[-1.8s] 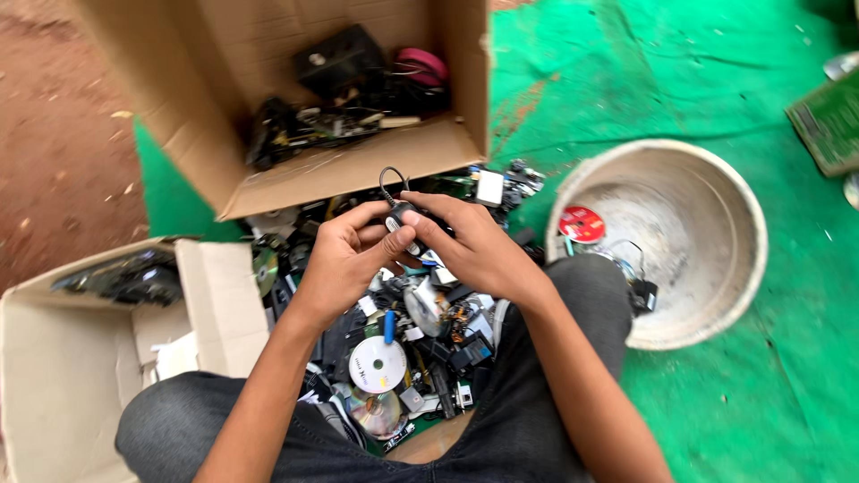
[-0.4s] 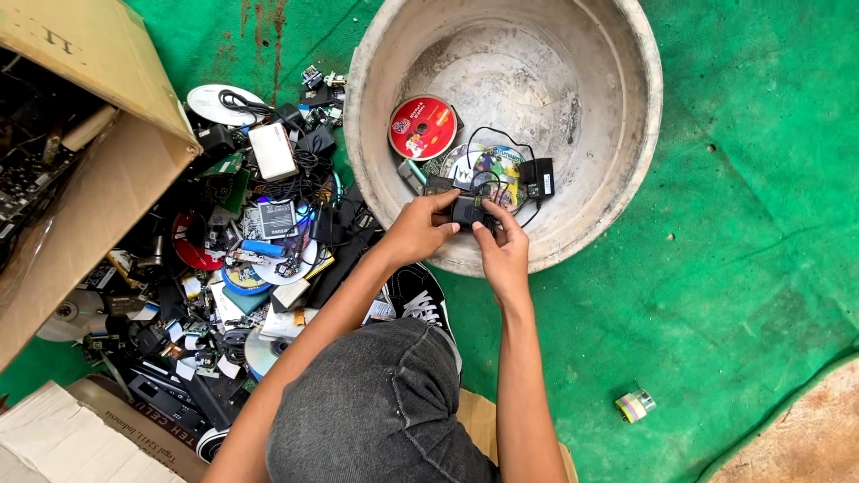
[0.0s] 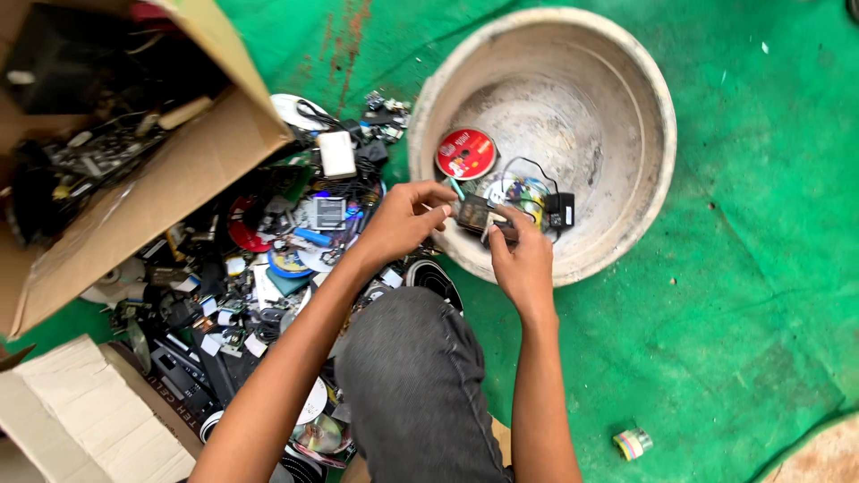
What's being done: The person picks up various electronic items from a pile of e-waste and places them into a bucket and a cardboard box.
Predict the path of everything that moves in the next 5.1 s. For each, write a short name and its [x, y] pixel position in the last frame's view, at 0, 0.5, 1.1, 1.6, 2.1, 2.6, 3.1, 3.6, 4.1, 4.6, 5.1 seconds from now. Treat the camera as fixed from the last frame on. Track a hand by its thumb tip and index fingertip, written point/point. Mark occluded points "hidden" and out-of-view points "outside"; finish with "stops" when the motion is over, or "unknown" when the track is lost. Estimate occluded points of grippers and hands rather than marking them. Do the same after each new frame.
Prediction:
flat black phone battery: hidden hidden hidden hidden hidden hidden hidden outside outside [13, 479] [12, 454]
left hand: [446, 210]/[459, 194] [97, 368]/[114, 327] [42, 474]/[51, 440] [69, 457]/[83, 425] [120, 403]/[132, 384] [203, 345]/[202, 335] [168, 352]/[161, 339] [18, 435]/outside outside outside/[7, 473] outside/[3, 455]
right hand: [490, 229]/[490, 207] [127, 311]/[97, 282] [122, 388]/[119, 371] [148, 371]/[148, 355] [165, 345]/[161, 342] [218, 294]/[198, 294] [162, 302]/[164, 291] [3, 398]/outside [53, 473]/[54, 459] [29, 473]/[30, 460] [43, 461]/[26, 430]

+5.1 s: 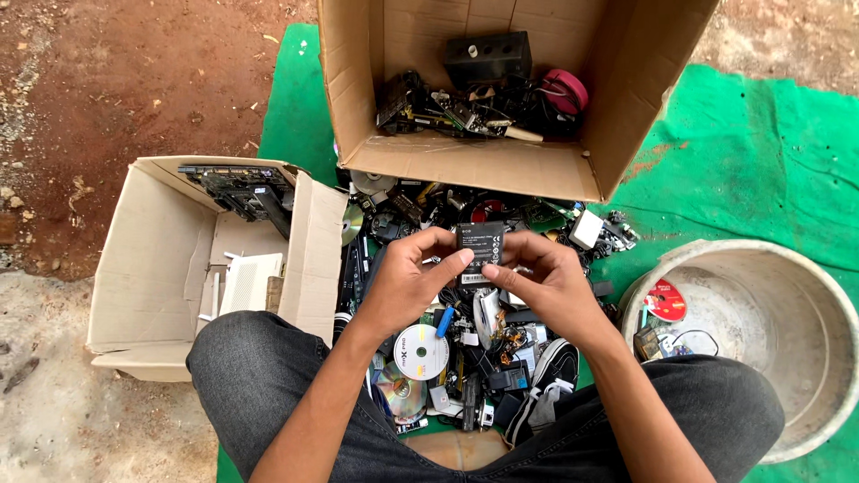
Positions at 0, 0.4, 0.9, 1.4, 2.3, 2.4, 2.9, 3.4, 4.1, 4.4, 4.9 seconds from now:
flat black phone battery: [479, 254] [470, 246] [484, 248] [485, 263] [463, 243] [467, 250] [472, 239] [516, 167] [532, 135] hidden hidden
left hand: [468, 252]/[470, 249] [457, 243]/[464, 213] [468, 256]/[471, 252] [470, 267]/[471, 267] [453, 252]/[443, 215] [460, 256]/[454, 218] [462, 244]/[448, 213] [504, 180]/[490, 164] [523, 151]/[522, 137] [517, 147]/[523, 139] [472, 225]/[485, 216]
right hand: [484, 271]/[482, 247] [497, 268]/[492, 221] [490, 260]/[481, 270] [500, 255]/[499, 249] [485, 254]/[491, 211] [480, 256]/[478, 232] [486, 241]/[483, 236] [536, 172]/[530, 175] [541, 146]/[541, 144] [539, 154]/[535, 155] [504, 223]/[492, 215]

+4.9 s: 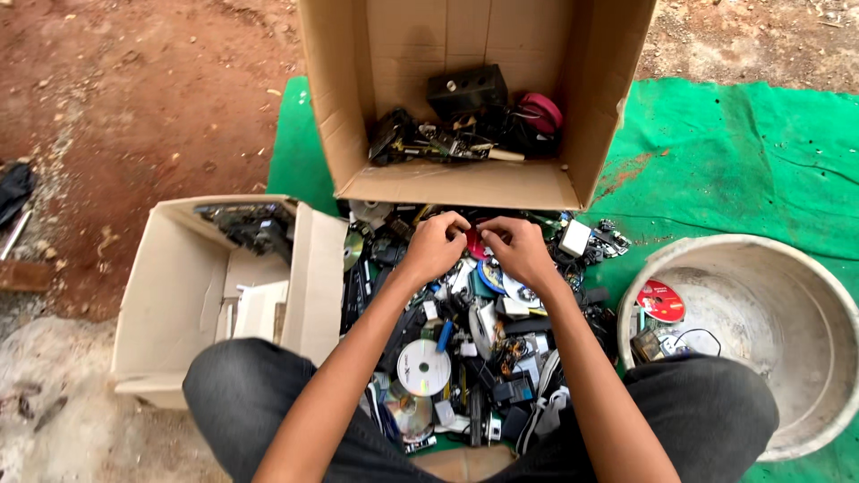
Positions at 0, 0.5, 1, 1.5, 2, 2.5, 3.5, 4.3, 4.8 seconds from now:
white Max-Pro DVD: [424, 366] [424, 366] [424, 366] [417, 351] [431, 284] [447, 292] [447, 266] [484, 259] [686, 282]
left hand: [459, 235]/[470, 227] [441, 319]/[443, 312] [402, 352]/[407, 351] [403, 351]/[405, 339] [422, 343]/[406, 233] [433, 345]/[415, 249] [404, 301]/[398, 242] [449, 300]/[437, 239] [638, 300]/[662, 249]
right hand: [487, 231]/[476, 225] [479, 298]/[471, 292] [424, 367]/[420, 345] [417, 334]/[423, 333] [464, 264]/[466, 263] [475, 292]/[481, 255] [499, 280]/[489, 242] [527, 276]/[524, 237] [752, 315]/[756, 284]

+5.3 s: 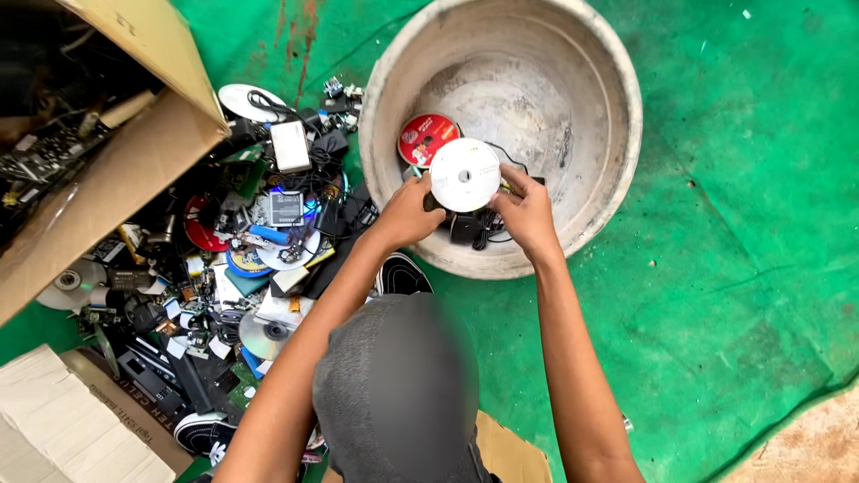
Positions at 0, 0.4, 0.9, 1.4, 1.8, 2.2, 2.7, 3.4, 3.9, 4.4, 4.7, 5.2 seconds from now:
white Max-Pro DVD: [464, 176] [456, 165] [450, 158] stops
white network switch with orange ports: [290, 146] [290, 146] [290, 146] [290, 146] [290, 146] [291, 142] [295, 142] outside outside outside outside outside
left hand: [445, 211]/[427, 173] [442, 211]/[429, 163] [233, 270]/[252, 244] outside/[13, 452] [146, 373]/[171, 344] [240, 284]/[260, 272] [231, 297]/[249, 280] outside outside outside outside outside
right hand: [491, 199]/[499, 165] [482, 186]/[490, 162] [373, 200]/[356, 174] [29, 477]/[9, 465] [180, 267]/[183, 263] [274, 158]/[294, 126] [278, 160]/[298, 128] [9, 441]/outside outside outside outside outside

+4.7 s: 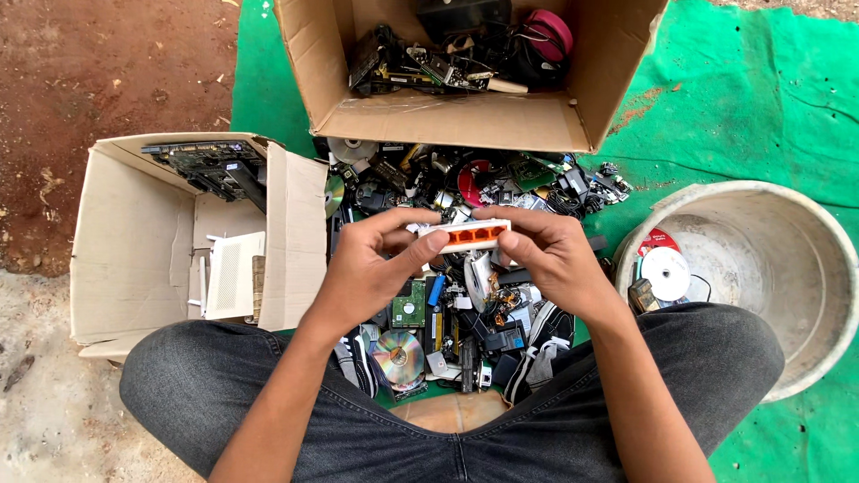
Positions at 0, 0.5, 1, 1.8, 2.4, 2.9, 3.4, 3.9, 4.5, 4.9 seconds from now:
white network switch with orange ports: [464, 236] [454, 221] [464, 212] [464, 218] [674, 222] [709, 308] [725, 307] hidden hidden hidden
left hand: [441, 240]/[445, 220] [420, 201]/[450, 232] [463, 236]/[437, 203] [441, 242]/[442, 186] [636, 227]/[656, 175] [663, 282]/[671, 274] [657, 276]/[663, 277] [539, 257]/[539, 253] [452, 285]/[454, 296] [447, 280]/[451, 276]
right hand: [498, 231]/[478, 212] [496, 217]/[470, 199] [481, 229]/[476, 173] [486, 239]/[479, 178] [679, 257]/[709, 203] [702, 328]/[730, 313] [716, 312]/[738, 301] [620, 249]/[615, 218] [464, 249]/[471, 243] [460, 269]/[479, 271]

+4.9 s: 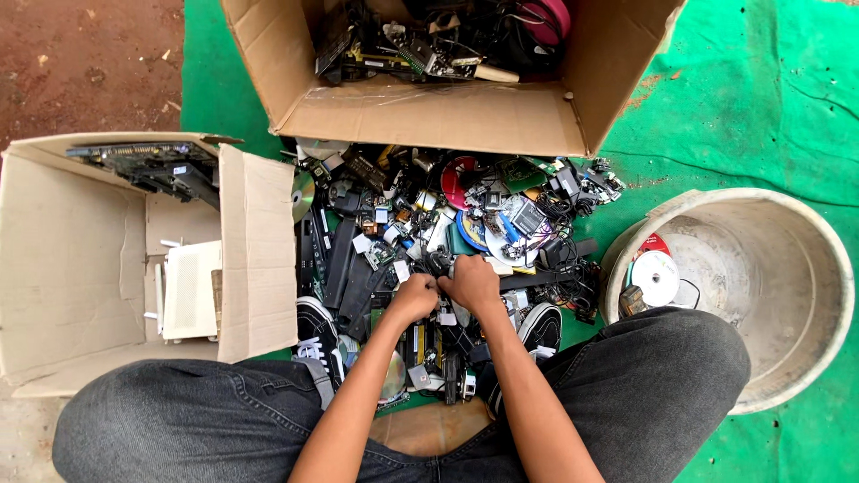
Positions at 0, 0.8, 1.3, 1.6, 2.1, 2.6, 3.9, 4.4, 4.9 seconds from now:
silver CD with printed text: [460, 289] [457, 273] [435, 288] [427, 281] [407, 302] [396, 285] [438, 262] [633, 252] [682, 279]
left hand: [428, 290]/[431, 283] [429, 392]/[401, 234] [402, 329]/[381, 263] [377, 280]/[371, 242] [365, 279]/[357, 257] [374, 295]/[335, 232] [427, 324]/[381, 225] [577, 286]/[582, 202] [669, 288]/[671, 239]
right hand: [441, 279]/[462, 280] [509, 274]/[504, 278] [508, 256]/[474, 256] [490, 266]/[466, 277] [453, 316]/[451, 336] [447, 309]/[442, 332] [467, 320]/[502, 213] [675, 257]/[682, 202] [701, 290]/[710, 271]

